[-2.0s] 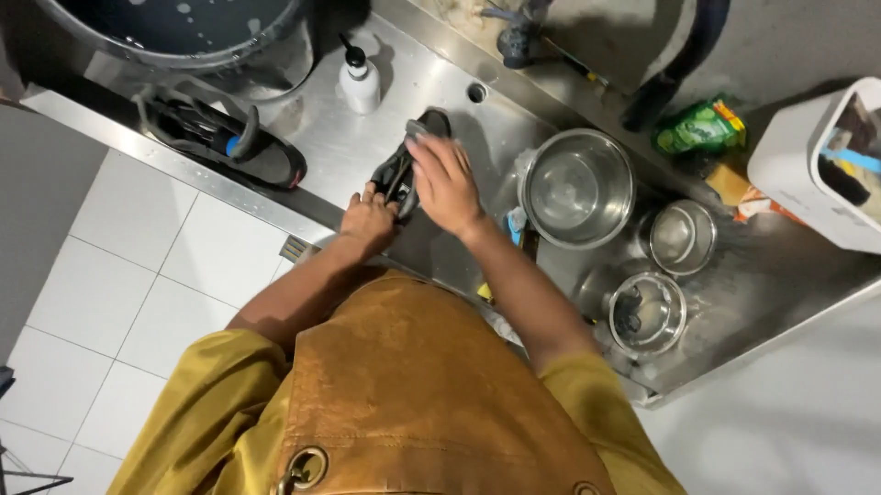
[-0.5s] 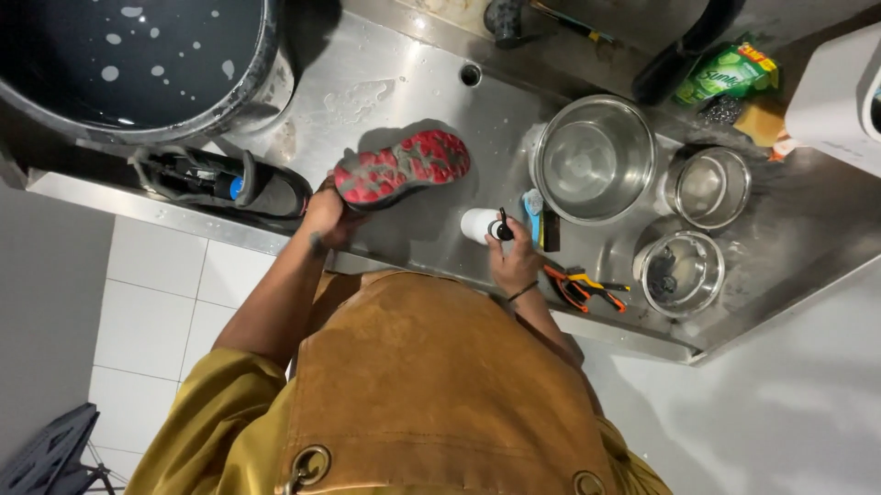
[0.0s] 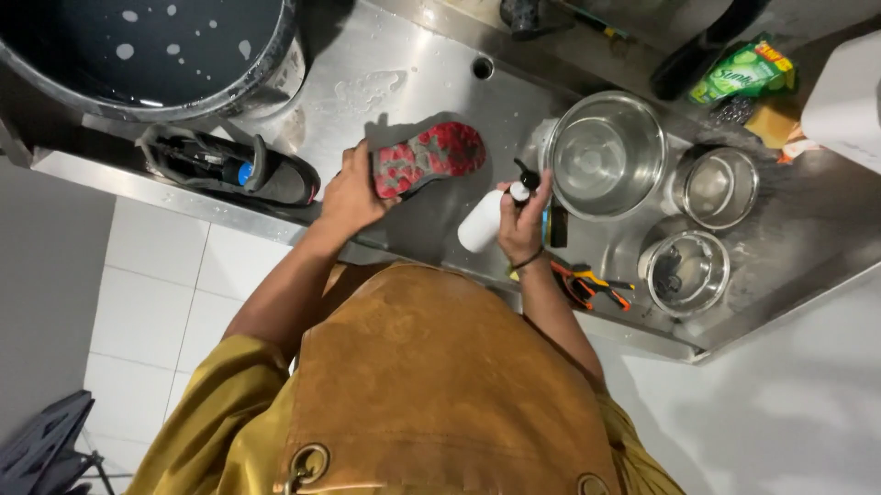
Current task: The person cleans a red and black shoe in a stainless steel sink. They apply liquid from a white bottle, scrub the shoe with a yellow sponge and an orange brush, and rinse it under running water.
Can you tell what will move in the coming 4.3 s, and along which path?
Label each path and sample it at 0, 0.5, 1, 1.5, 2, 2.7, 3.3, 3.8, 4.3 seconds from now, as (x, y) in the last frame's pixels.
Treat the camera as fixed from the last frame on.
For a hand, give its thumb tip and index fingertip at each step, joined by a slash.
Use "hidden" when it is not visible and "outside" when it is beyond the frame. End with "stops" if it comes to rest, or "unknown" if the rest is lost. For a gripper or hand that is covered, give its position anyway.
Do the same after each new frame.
black shoe with red sole: (421, 159) (450, 143) (441, 151) (429, 152) (438, 150) (436, 152) (438, 151) (436, 147) (430, 139)
white pump bottle: (489, 217) (457, 203) (459, 199) (594, 257) (638, 254) stops
yellow-bristled wooden scrub brush: (515, 274) (515, 274) (515, 274) (515, 274) (515, 274) (515, 274) (495, 256) (499, 218) (589, 153)
left hand: (401, 203)/(371, 144) (427, 184)/(401, 147) (408, 196)/(386, 160) (397, 210)/(370, 155) (407, 206)/(376, 154) (401, 209)/(374, 155) (404, 201)/(379, 152) (404, 201)/(373, 150) (396, 189)/(375, 136)
right hand: (506, 197)/(546, 170) (464, 160)/(487, 134) (475, 153)/(497, 130) (612, 264)/(672, 258) (654, 254)/(699, 265) (562, 246)/(568, 230) (503, 268)/(513, 238) (511, 220)/(513, 210) (590, 155)/(605, 134)

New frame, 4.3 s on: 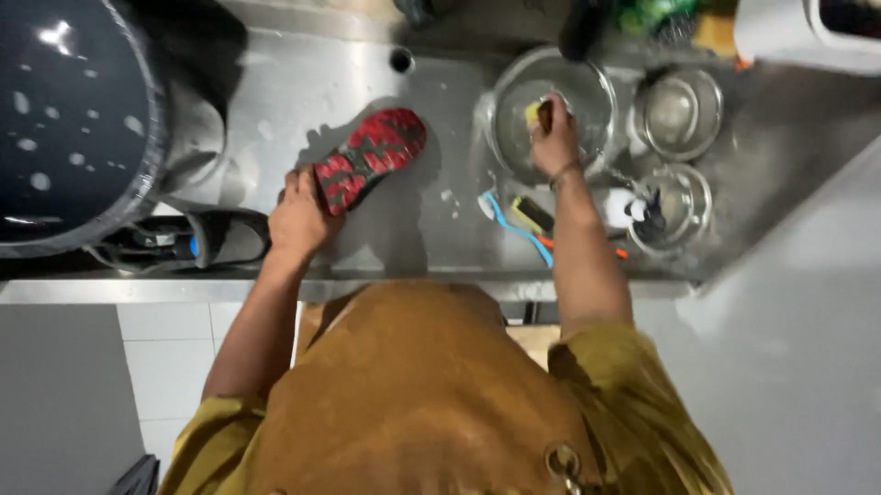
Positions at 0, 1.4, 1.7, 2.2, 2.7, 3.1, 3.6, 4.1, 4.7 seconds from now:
black shoe with red sole: (366, 158) (363, 134) (365, 132) (359, 131) (371, 125) (364, 132) (377, 129) (357, 128) (362, 128)
yellow-bristled wooden scrub brush: (540, 115) (350, 159) (387, 127) (380, 92) (339, 108) (353, 109) (397, 118) (394, 112) (335, 128)
left hand: (346, 219)/(309, 172) (351, 195)/(311, 156) (351, 192)/(311, 134) (345, 178)/(301, 112) (366, 175)/(306, 112) (361, 182)/(298, 107) (356, 184)/(304, 118) (332, 181)/(280, 126) (342, 171)/(311, 130)
right hand: (538, 122)/(547, 96) (375, 128)/(388, 129) (384, 99)/(385, 93) (363, 110)/(363, 108) (345, 115)/(352, 99) (347, 134)/(351, 128) (381, 138)/(385, 133) (402, 134)/(409, 132) (346, 127)/(358, 125)

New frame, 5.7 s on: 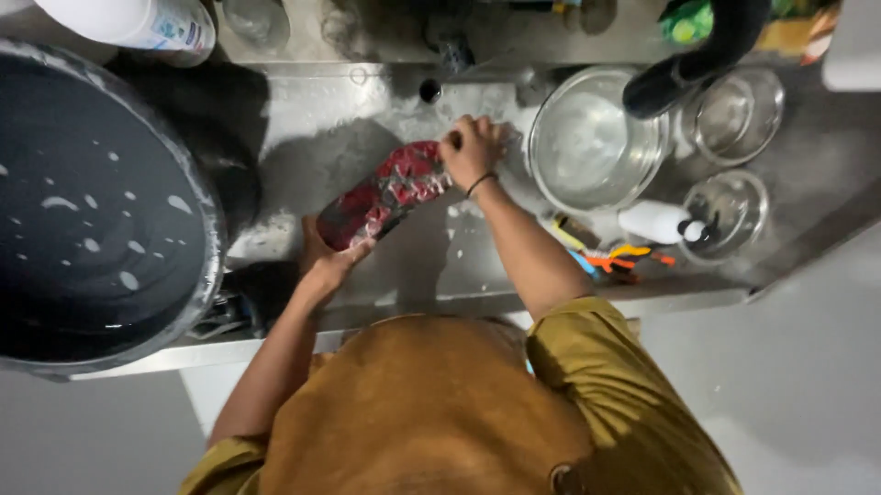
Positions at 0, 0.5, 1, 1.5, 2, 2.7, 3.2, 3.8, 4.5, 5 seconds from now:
black shoe with red sole: (388, 193) (376, 178) (374, 166) (348, 180) (358, 188) (353, 191) (401, 193) (386, 229) (373, 220) (365, 216)
yellow-bristled wooden scrub brush: (453, 142) (457, 157) (375, 195) (382, 177) (412, 148) (423, 176) (431, 172) (405, 210) (417, 166) (586, 121)
left hand: (373, 235)/(331, 209) (354, 218)/(323, 193) (366, 234)/(357, 168) (349, 231)/(325, 178) (343, 235)/(325, 184) (423, 185)/(416, 163) (433, 225)/(408, 191) (413, 260)/(392, 235) (366, 274)/(344, 267) (418, 190)/(385, 142)
right hand: (413, 152)/(421, 159) (451, 161)/(465, 157) (406, 171)/(411, 169) (400, 149)/(404, 149) (420, 124)/(424, 126) (453, 148)/(455, 153) (455, 176)/(452, 173) (419, 212)/(415, 212) (427, 159)/(431, 157) (570, 120)/(577, 116)

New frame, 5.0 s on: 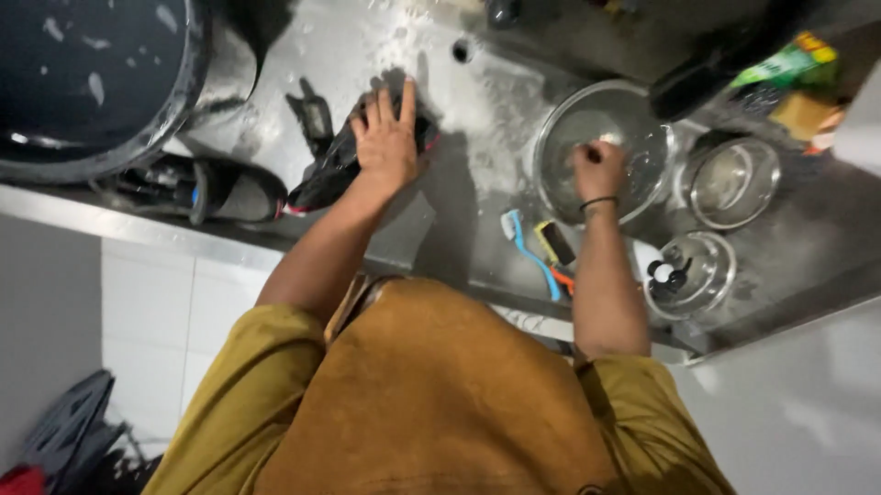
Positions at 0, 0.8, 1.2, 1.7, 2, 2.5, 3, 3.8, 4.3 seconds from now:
black shoe with red sole: (355, 154) (387, 164) (374, 149) (386, 160) (370, 156) (338, 191) (355, 163) (360, 173) (358, 171)
yellow-bristled wooden scrub brush: (593, 154) (432, 192) (457, 215) (473, 219) (473, 219) (473, 219) (473, 219) (473, 219) hidden
orange brush with black grip: (570, 287) (570, 287) (570, 287) (570, 287) (570, 287) (566, 283) (455, 216) (461, 144) (412, 154)
left hand: (416, 149)/(402, 87) (423, 202)/(424, 156) (343, 165)/(285, 155) (390, 210)/(373, 133) (364, 200)/(351, 123) (341, 240)/(302, 168) (359, 199)/(332, 136) (387, 201)/(348, 149) (391, 200)/(354, 147)
right hand: (581, 140)/(589, 139) (461, 166)/(463, 172) (457, 224)/(465, 204) (590, 296)/(582, 297) (574, 296)/(577, 290) (566, 300)/(575, 291) (465, 231)/(473, 222) (470, 148)/(477, 141) (421, 158)/(430, 153)

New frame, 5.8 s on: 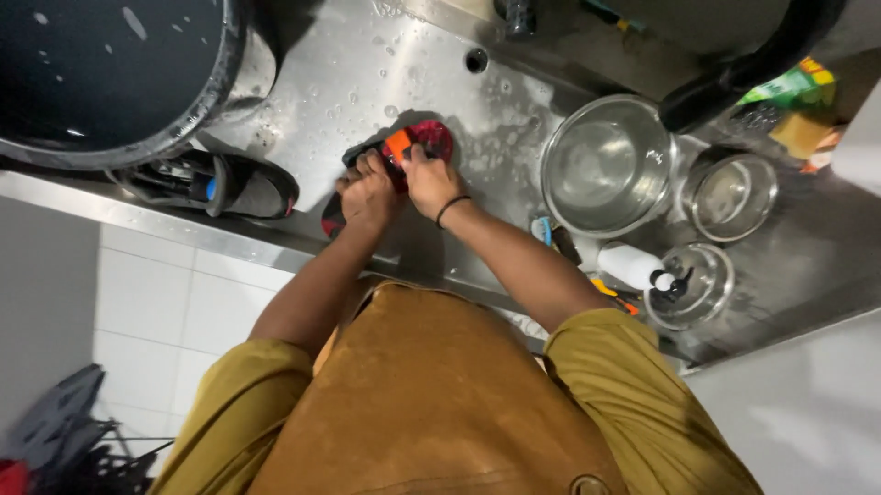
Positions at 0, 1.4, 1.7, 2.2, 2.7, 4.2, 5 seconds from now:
black shoe with red sole: (385, 172) (392, 168) (386, 166) (390, 172) (384, 168) (374, 171) (374, 156)
orange brush with black grip: (402, 147) (459, 139) (453, 134) (460, 147) (467, 161) (448, 142) (450, 153)
left hand: (385, 174)/(372, 155) (410, 196)/(370, 153) (410, 193)/(370, 156) (405, 194)/(368, 148) (407, 195)/(363, 152) (387, 169)/(376, 126) (383, 146)/(382, 122)
right hand: (415, 150)/(424, 148) (448, 157)/(452, 162) (454, 152)/(455, 153) (452, 159)/(460, 162) (475, 169)/(478, 167) (450, 143)/(445, 135) (454, 156)/(447, 132)

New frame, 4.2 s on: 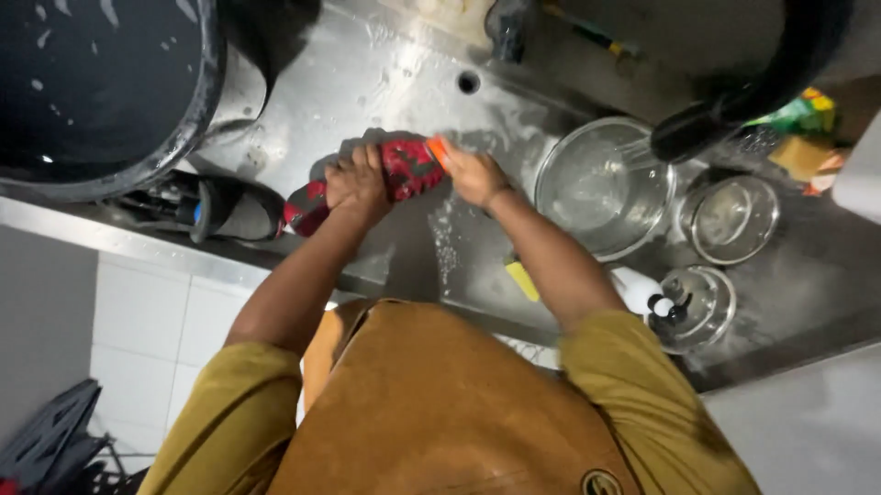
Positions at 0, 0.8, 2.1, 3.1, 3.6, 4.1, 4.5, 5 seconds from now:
black shoe with red sole: (365, 183) (364, 168) (370, 184) (419, 211) (418, 209) (418, 208) (400, 218) (406, 227)
orange brush with black grip: (440, 151) (442, 163) (503, 212) (497, 163) (447, 220) (454, 203) (572, 178) (446, 201)
left hand: (378, 180)/(366, 137) (373, 158)/(372, 133) (392, 201)/(359, 147) (451, 232)/(432, 185) (456, 237)/(446, 204) (446, 231)/(428, 195) (406, 230)/(350, 172) (414, 262)/(372, 203)
right hand: (443, 153)/(438, 144) (446, 167)/(439, 142) (510, 223)/(501, 219) (502, 169)/(498, 160) (472, 199)/(485, 219) (479, 198)/(487, 209) (591, 173)/(587, 191) (469, 190)/(466, 210)

